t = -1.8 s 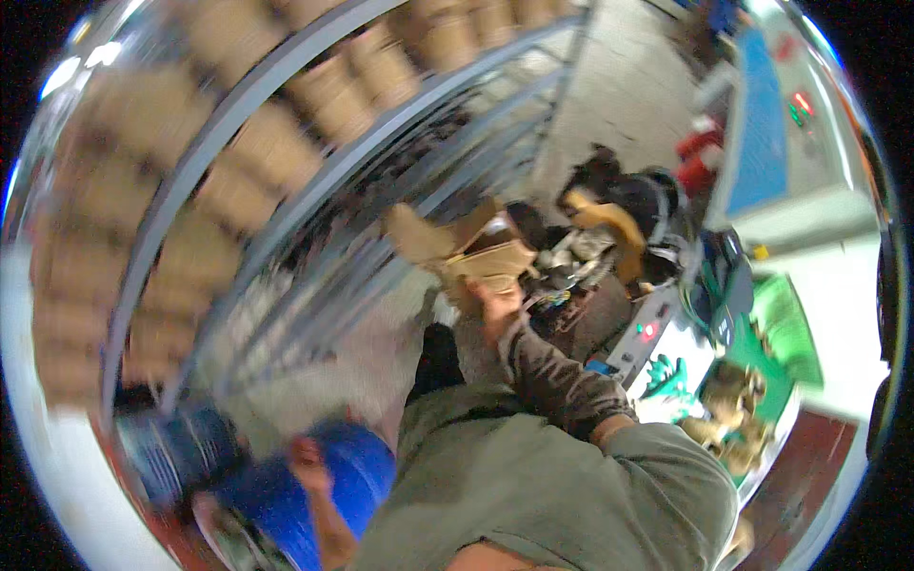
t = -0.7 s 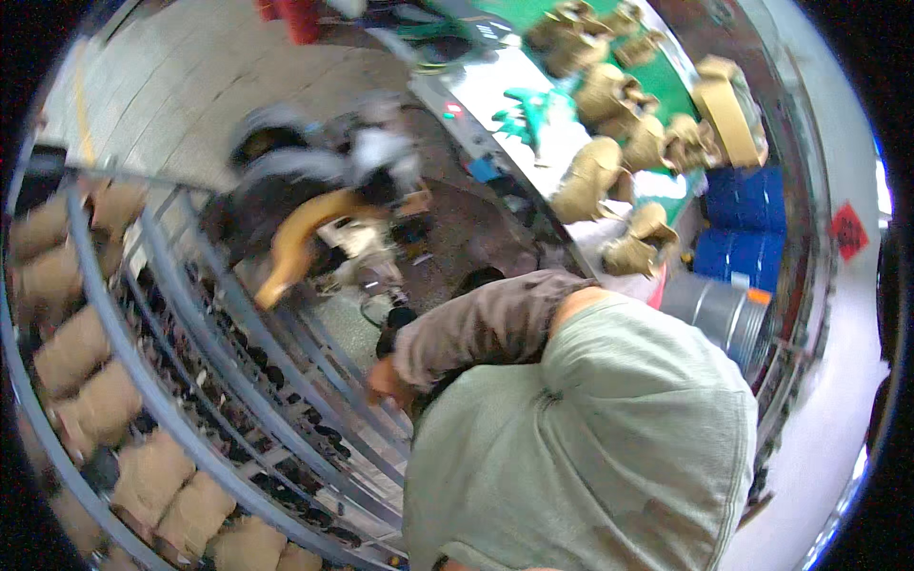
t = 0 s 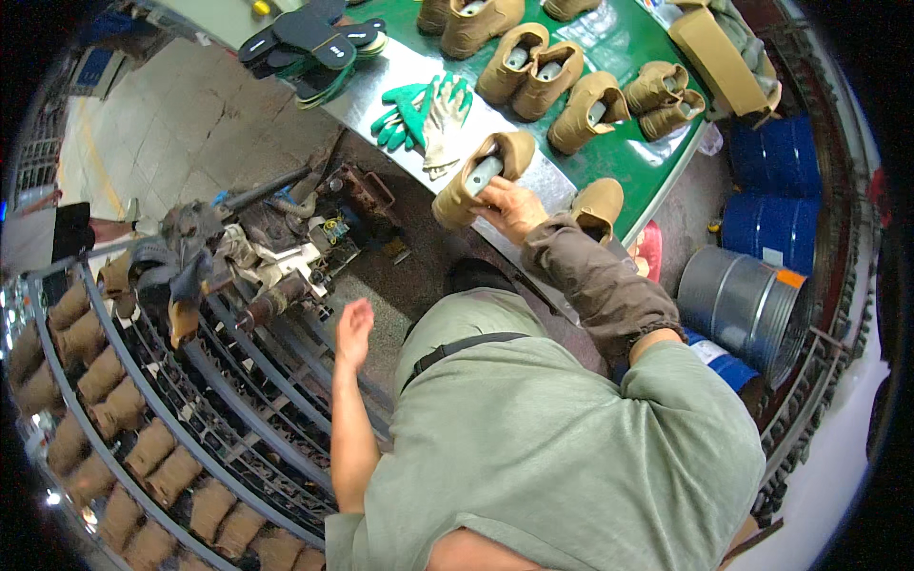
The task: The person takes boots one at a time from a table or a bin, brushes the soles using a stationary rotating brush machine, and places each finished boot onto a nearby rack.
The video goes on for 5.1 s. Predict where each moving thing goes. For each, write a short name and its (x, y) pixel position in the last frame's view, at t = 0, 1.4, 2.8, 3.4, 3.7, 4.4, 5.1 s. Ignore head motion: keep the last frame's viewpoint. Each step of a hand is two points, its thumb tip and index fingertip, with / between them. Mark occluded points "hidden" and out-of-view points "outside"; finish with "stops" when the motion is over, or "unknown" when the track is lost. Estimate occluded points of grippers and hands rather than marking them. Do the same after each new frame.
tan suede boot: (481, 178) (255, 345) (256, 391) (273, 367) (285, 361) (367, 349) (360, 383)
grey-green shoe last: (484, 174) hidden hidden hidden hidden (280, 281) (310, 388)
left hand: (371, 319)/(366, 302) (318, 371)/(267, 354) (299, 390)/(265, 356) (311, 359)/(290, 332) (311, 356)/(292, 339) (370, 363)/(338, 333) (322, 436)/(300, 405)
right hand: (475, 213)/(479, 202) (188, 326)/(199, 284) (217, 384)/(181, 369) (224, 376)/(198, 335) (216, 358)/(198, 311) (393, 326)/(375, 281) (364, 304)/(353, 293)

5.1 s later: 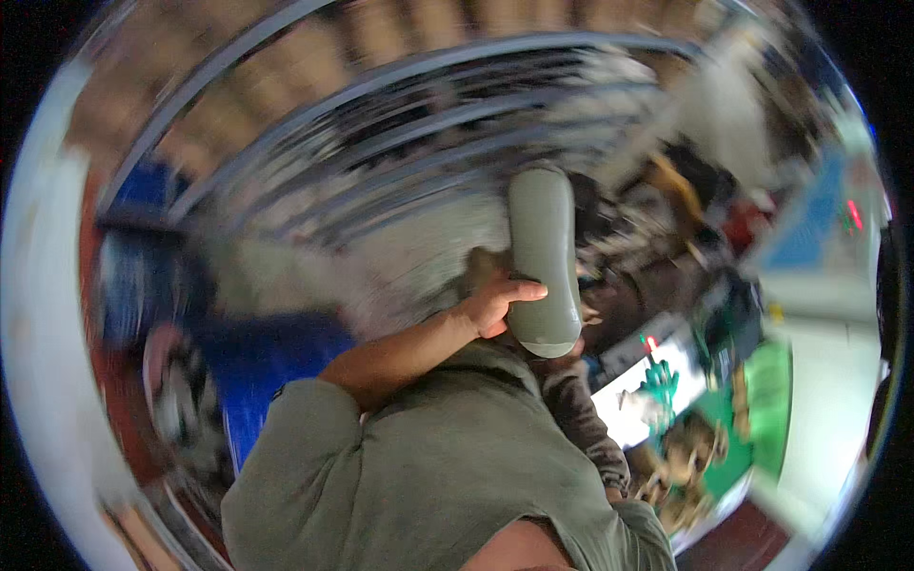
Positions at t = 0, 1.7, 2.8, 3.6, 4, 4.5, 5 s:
tan suede boot: (488, 278) (644, 102) stops
tan suede boot: (530, 504) (530, 504) (530, 504) (553, 475) stops
tan suede boot: (616, 501) (616, 501) (583, 549) (527, 507) stops
pair of tan suede boots: (590, 558) (590, 558) outside outside (667, 505) (645, 458) (653, 443)
grey-green shoe last: hidden hidden (568, 532) hidden hidden hidden (524, 509)
left hand: (537, 285)/(559, 266) (376, 242)/(372, 243) (565, 520)/(567, 508) (533, 476)/(536, 459) (524, 388)/(518, 370) (443, 307)/(437, 298) (424, 273)/(416, 267)
right hand: (556, 318)/(560, 305) (489, 239)/(498, 236) (562, 563)/(562, 570) outside (667, 521)/(663, 527) (634, 449)/(645, 452) (497, 492)/(510, 509)

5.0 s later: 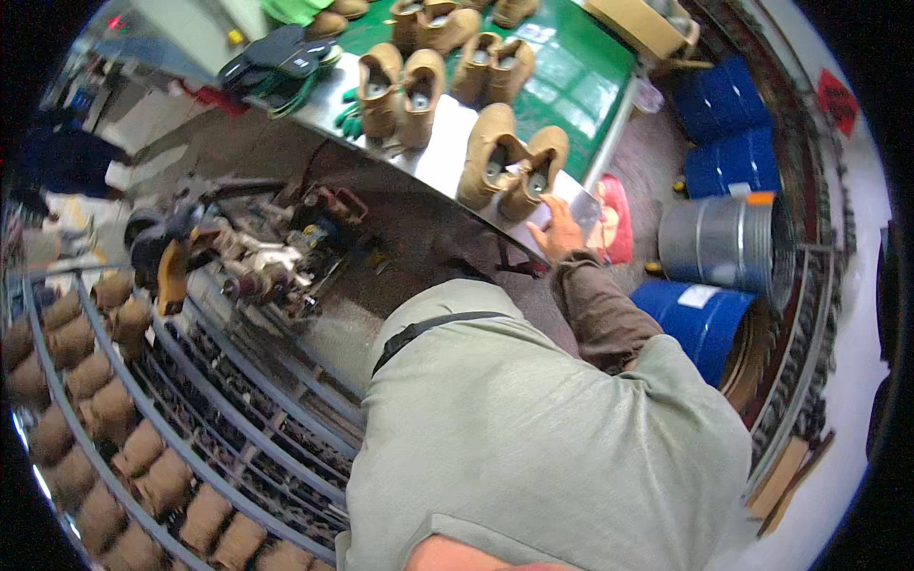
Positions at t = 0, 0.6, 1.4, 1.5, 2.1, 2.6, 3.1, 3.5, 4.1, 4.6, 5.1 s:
tan suede boot: (534, 171) (557, 156) (265, 276) (278, 293) (240, 310) (237, 320) (242, 334) (243, 356) (251, 347) (269, 308) (342, 279)
left hand: (372, 390)/(373, 397) (360, 315)/(358, 319) (344, 349)/(270, 305) (362, 356)/(291, 331) (300, 309)/(263, 313) (260, 319)/(248, 307) (278, 328)/(251, 314) (285, 340)/(254, 321) (313, 311)/(294, 289) (310, 264)/(271, 263) (375, 318)/(333, 294)
right hand: (530, 224)/(543, 199) (565, 138)/(577, 142) (206, 175)/(216, 208) (218, 213)/(225, 224) (181, 270)/(185, 251) (171, 275)/(168, 258) (189, 292)/(176, 286) (191, 313)/(172, 312) (227, 345)/(183, 333) (198, 292)/(172, 273) (361, 242)/(344, 222)

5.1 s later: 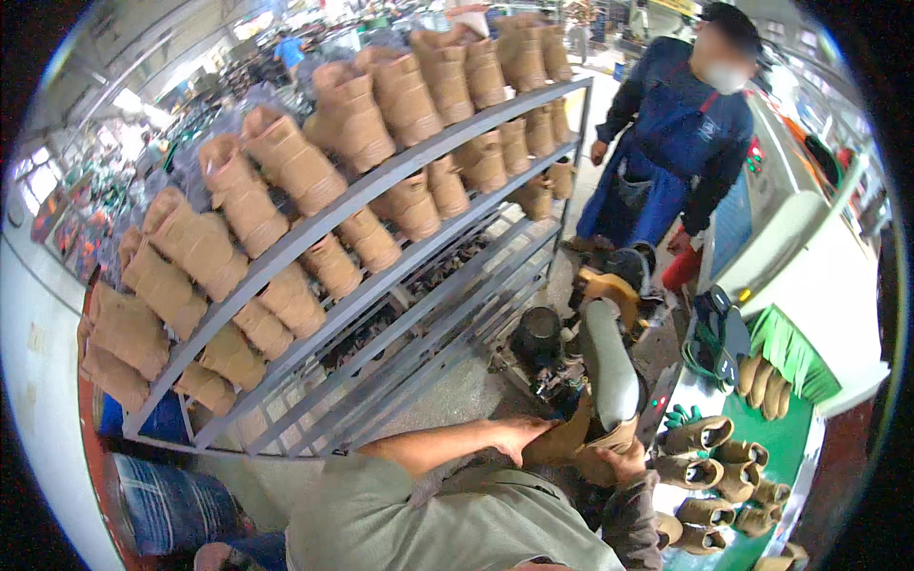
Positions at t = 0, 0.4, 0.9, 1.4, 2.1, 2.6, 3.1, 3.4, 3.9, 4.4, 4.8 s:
tan suede boot: (635, 536) (635, 536) (635, 536) (635, 536) (635, 536) (635, 536) (651, 508) (666, 476) (596, 400) (597, 358) (597, 364)
tan suede boot: (586, 443) (588, 448) (516, 433) (492, 317) (521, 212) stops
grey-green shoe last: (608, 360) (609, 357) (348, 507) hidden hidden hidden hidden hidden hidden hidden hidden
left hand: (533, 459)/(559, 424) (617, 351)/(618, 354) (345, 523)/(350, 505) (368, 499)/(367, 500) (374, 432)/(375, 432) (425, 429)/(427, 427) (611, 453)/(617, 452) (637, 440)/(643, 458) (551, 453)/(554, 404) (572, 415)/(566, 372) (570, 415)/(568, 372)
right hand: (600, 449)/(613, 431) (589, 455)/(605, 435) (539, 416)/(536, 405) (506, 340)/(510, 334) (483, 286)/(500, 269) (621, 542)/(640, 541) (685, 513)/(681, 519) (725, 466)/(721, 449) (657, 366)/(641, 352) (636, 288)/(641, 291) (632, 290)/(635, 292)

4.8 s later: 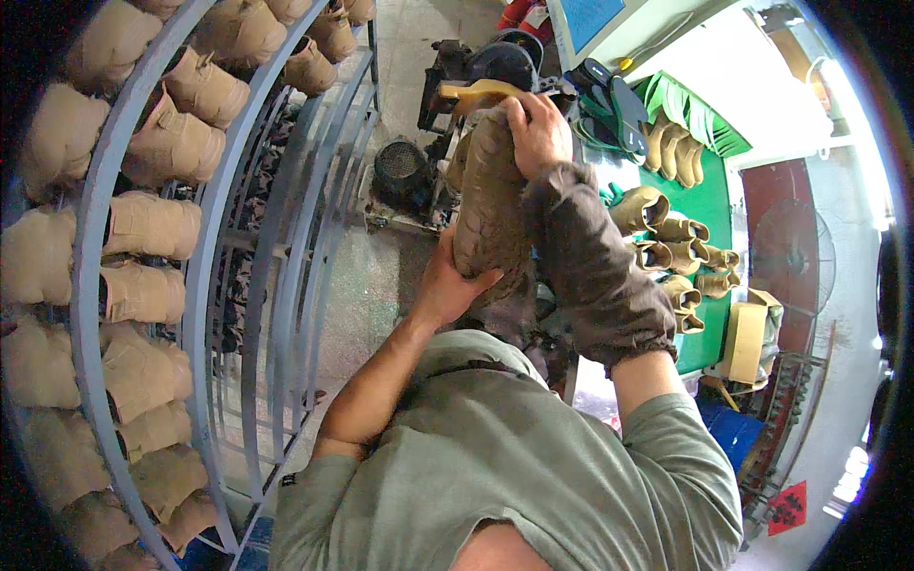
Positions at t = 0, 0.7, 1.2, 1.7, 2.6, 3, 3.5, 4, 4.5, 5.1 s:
tan suede boot: (490, 193) (485, 209) (475, 221) (470, 225) (508, 230) (505, 292) (424, 295) (343, 206) (282, 97) (284, 109)
grey-green shoe last: (629, 334) (629, 334) (629, 334) (629, 334) (629, 334) (629, 334) (457, 208) hidden hidden hidden
left hand: (498, 273)/(468, 225) (490, 264)/(476, 221) (479, 274)/(465, 224) (480, 276)/(447, 232) (535, 303)/(502, 254) (480, 255)/(474, 233) (512, 258)/(508, 220) outside (378, 401)/(366, 393) (373, 349)/(369, 338)
right hand: (510, 103)/(511, 103) (473, 111)/(477, 93) (469, 132)/(468, 111) (455, 196)/(478, 129) (504, 224)/(525, 185) (532, 302)/(535, 274) (491, 269)/(482, 260) (381, 205)/(373, 200) (282, 109)/(280, 100) (577, 287)/(582, 273)

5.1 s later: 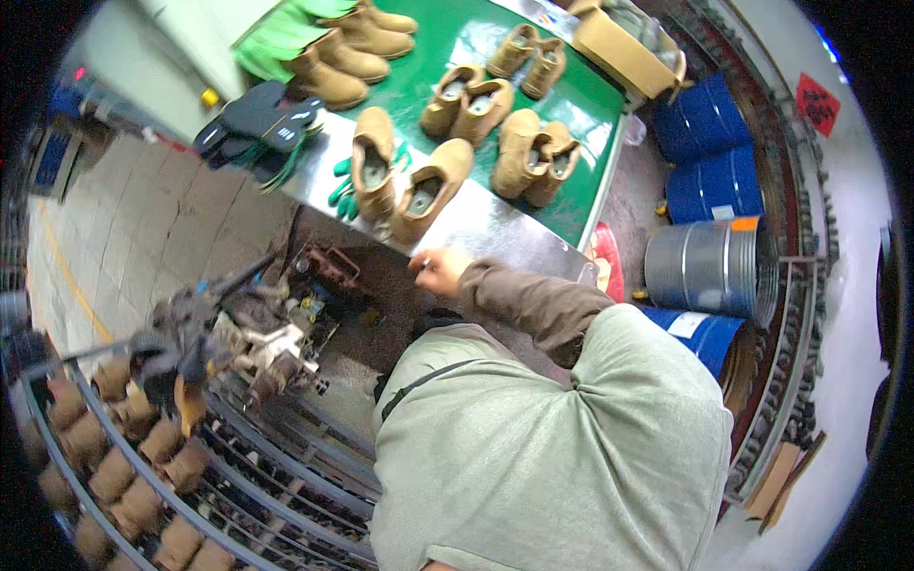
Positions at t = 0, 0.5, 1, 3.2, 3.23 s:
tan suede boot: (551, 164) (550, 157) (577, 169) (292, 435) (290, 436)
left hand: (394, 456)/(385, 450) (372, 393)/(361, 389) (425, 222)/(429, 200) (322, 444)/(281, 415) (323, 443)/(282, 415)
right hand: (422, 281)/(413, 263) (533, 185)/(539, 178) (590, 152)/(600, 157) (216, 417)/(197, 408) (217, 420)/(197, 413)

